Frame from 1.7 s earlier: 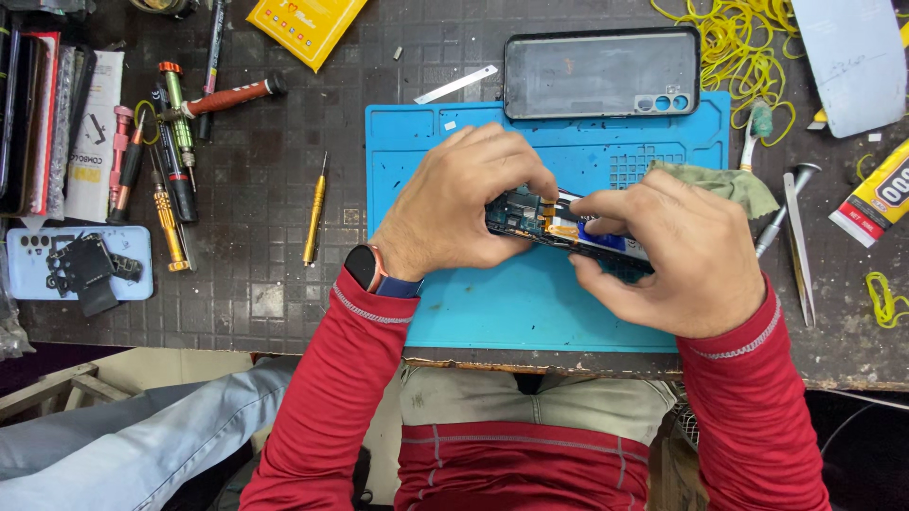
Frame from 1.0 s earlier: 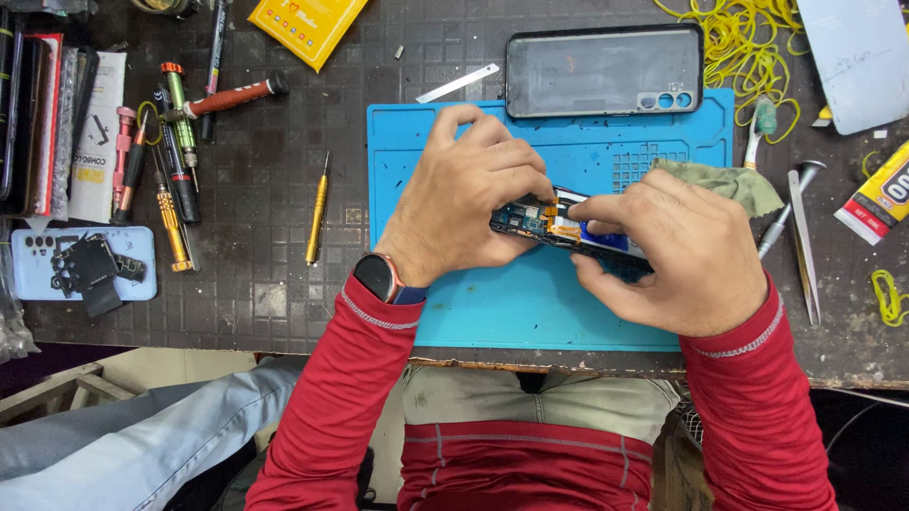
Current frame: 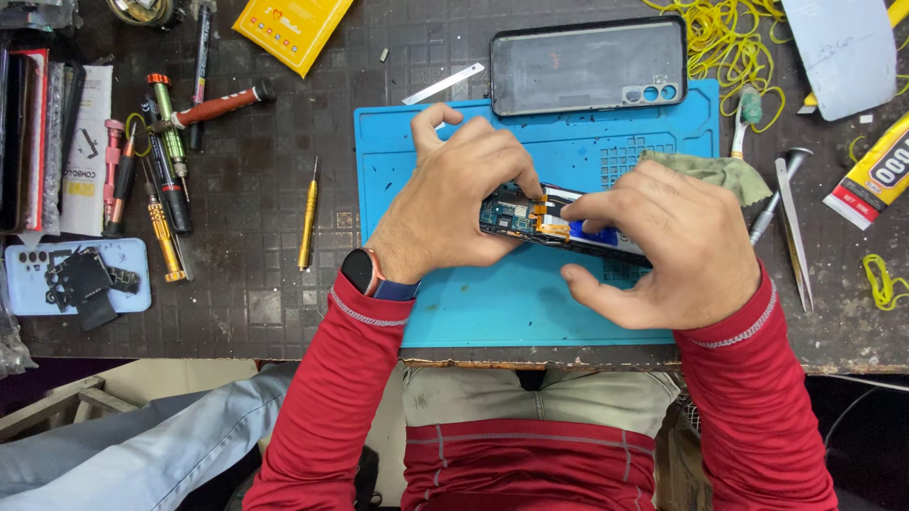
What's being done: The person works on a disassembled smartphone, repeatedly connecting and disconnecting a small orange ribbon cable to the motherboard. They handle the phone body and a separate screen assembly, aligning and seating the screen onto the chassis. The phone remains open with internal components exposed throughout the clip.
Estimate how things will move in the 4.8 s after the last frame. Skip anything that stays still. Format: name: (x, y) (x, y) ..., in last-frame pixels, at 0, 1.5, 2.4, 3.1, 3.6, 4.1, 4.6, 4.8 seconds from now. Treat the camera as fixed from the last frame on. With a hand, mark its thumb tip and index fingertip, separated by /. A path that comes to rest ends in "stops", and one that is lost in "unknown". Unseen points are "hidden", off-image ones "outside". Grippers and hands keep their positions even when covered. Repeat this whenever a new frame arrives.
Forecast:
small orange ribbon cable: hidden hidden (534, 267) (542, 270) (549, 273) (589, 238) (630, 201) (629, 179)
left hand: (525, 231)/(524, 198) (516, 253)/(533, 189) (515, 260)/(531, 189) (519, 259)/(532, 175) (516, 279)/(531, 179) (527, 259)/(531, 187) (476, 113)/(461, 85) (408, 80)/(391, 41)
right hand: (572, 261)/(580, 217) (527, 250)/(533, 236) (544, 235)/(548, 221) (530, 275)/(541, 261) (557, 259)/(563, 246) (559, 290)/(551, 276) (647, 183)/(647, 159) (647, 154)/(634, 137)

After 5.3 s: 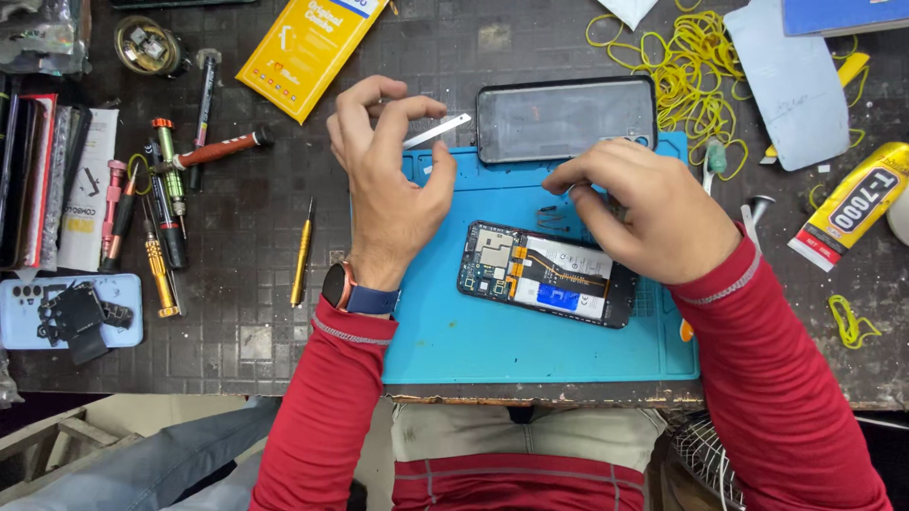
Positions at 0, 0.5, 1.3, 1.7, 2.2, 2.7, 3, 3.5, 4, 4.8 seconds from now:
black phone back cover with camera cutouts: (565, 121) (565, 121) (552, 108) (503, 122) (488, 135) (481, 96) (502, 123) (549, 139) stops
small orange ribbon cable: hidden hidden hidden (579, 197) (609, 185) (627, 136) (696, 90) (604, 157) (621, 146) (652, 126)
left hand: (437, 150)/(438, 119) (471, 169)/(471, 150) (473, 125)/(466, 122) (396, 88)/(408, 91) (368, 85)/(404, 98) (366, 102)/(390, 93) (437, 143)/(435, 135) (464, 163)/(456, 175) (450, 163)/(476, 167) (449, 166)/(486, 152)
right hand: (577, 196)/(558, 183) (550, 225)/(549, 210) (586, 191)/(596, 177) (597, 199)/(583, 180) (621, 192)/(613, 171) (643, 151)/(657, 133) (700, 106)/(713, 94) (618, 160)/(618, 146) (605, 166)/(605, 152) (662, 130)/(656, 120)

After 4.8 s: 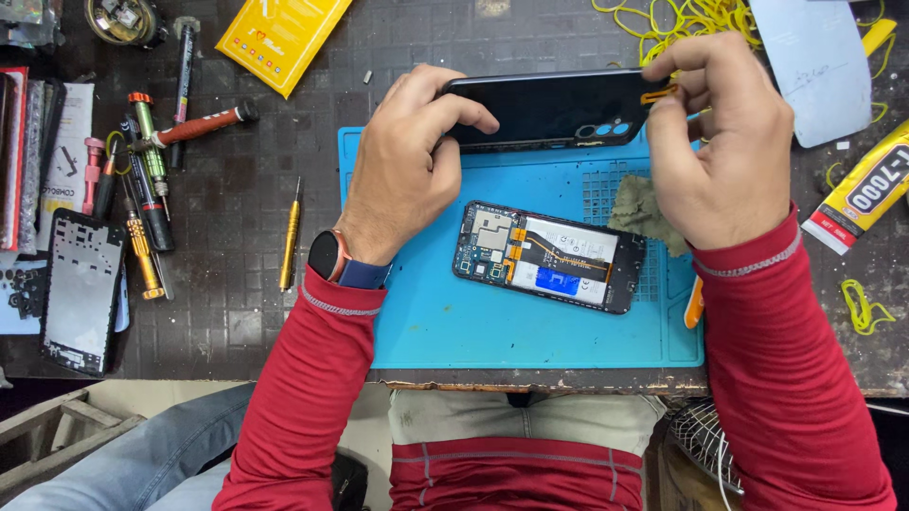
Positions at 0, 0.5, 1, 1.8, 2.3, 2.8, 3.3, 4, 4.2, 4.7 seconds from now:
black phone back cover with camera cutouts: (550, 109) (556, 113) (557, 115) (553, 111) (556, 112) (566, 126) (585, 188) (578, 218) (588, 218) (590, 225)
small orange ribbon cable: (658, 95) hidden hidden (565, 131) (562, 134) (571, 156) (581, 201) (597, 270) (606, 271) (606, 268)
left hand: (439, 141)/(478, 125) (445, 144)/(486, 127) (445, 143)/(486, 126) (447, 145)/(484, 128) (452, 145)/(485, 134) (479, 146)/(507, 129) (514, 220)/(509, 209) (511, 223)/(491, 156) (510, 231)/(499, 162) (510, 238)/(505, 178)
right hand: (667, 100)/(662, 89) (618, 128)/(620, 118) (639, 116)/(636, 115) (583, 145)/(583, 133) (578, 149)/(579, 139) (590, 178)/(588, 160) (636, 248)/(625, 231) (646, 262)/(652, 231) (609, 287)/(622, 250) (612, 283)/(615, 264)

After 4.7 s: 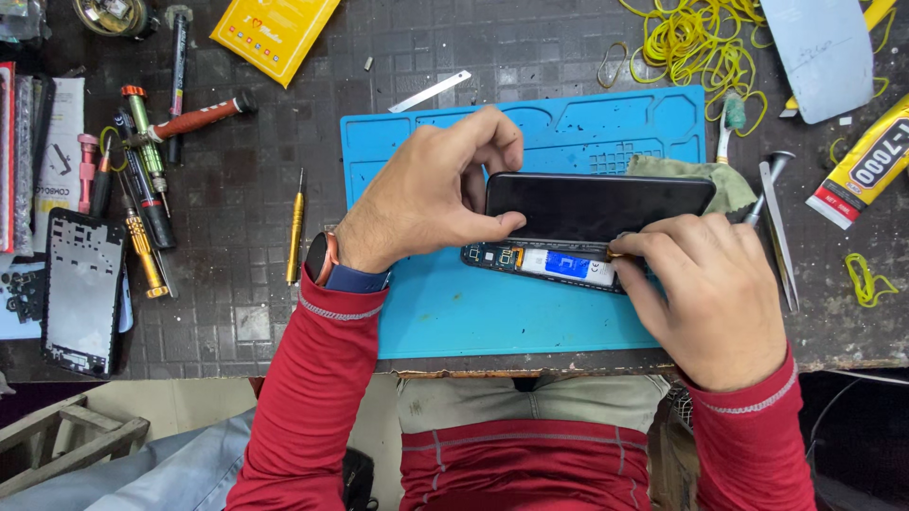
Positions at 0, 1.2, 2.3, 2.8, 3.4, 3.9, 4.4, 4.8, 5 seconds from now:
black phone back cover with camera cutouts: (598, 210) (594, 212) (586, 212) (591, 219) (591, 239) (586, 240) (585, 248) (592, 247) (596, 250)
small orange ribbon cable: (614, 253) (593, 258) hidden hidden hidden (569, 249) (573, 251) (608, 259) (600, 271)
left hand: (515, 226)/(508, 165) (516, 235)/(507, 180) (516, 222)/(528, 157) (510, 237)/(552, 219) (550, 278)/(556, 242) (548, 258)/(544, 241) (550, 266)/(540, 251) (525, 253)/(543, 254) (527, 252)/(543, 259)
right hand: (620, 267)/(623, 248) (622, 272)/(611, 250) (562, 291)/(561, 273) (609, 262)/(609, 254) (595, 258)/(592, 254) (578, 287)/(587, 278) (570, 267)/(578, 253) (607, 280)/(616, 265) (608, 288)/(614, 275)

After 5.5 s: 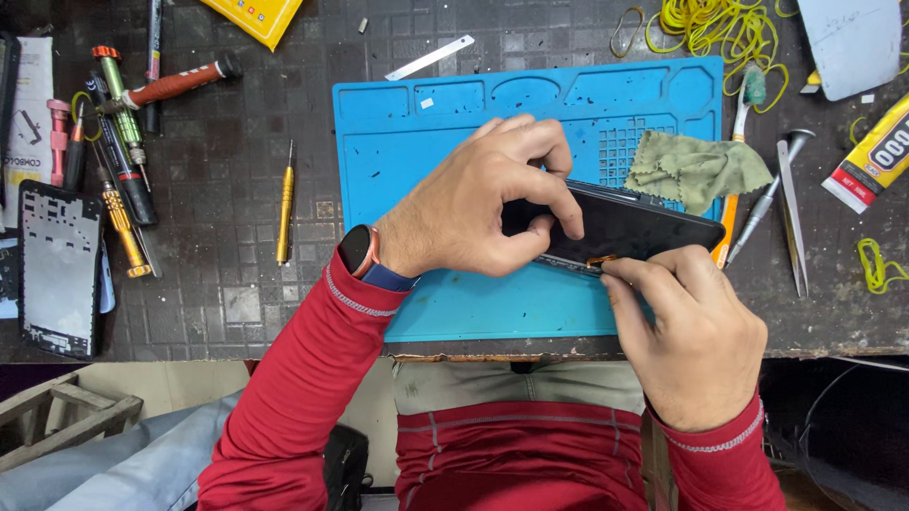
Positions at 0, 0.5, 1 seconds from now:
right hand: (610, 282)/(615, 266) (598, 282)/(602, 270) (593, 287)/(601, 276)

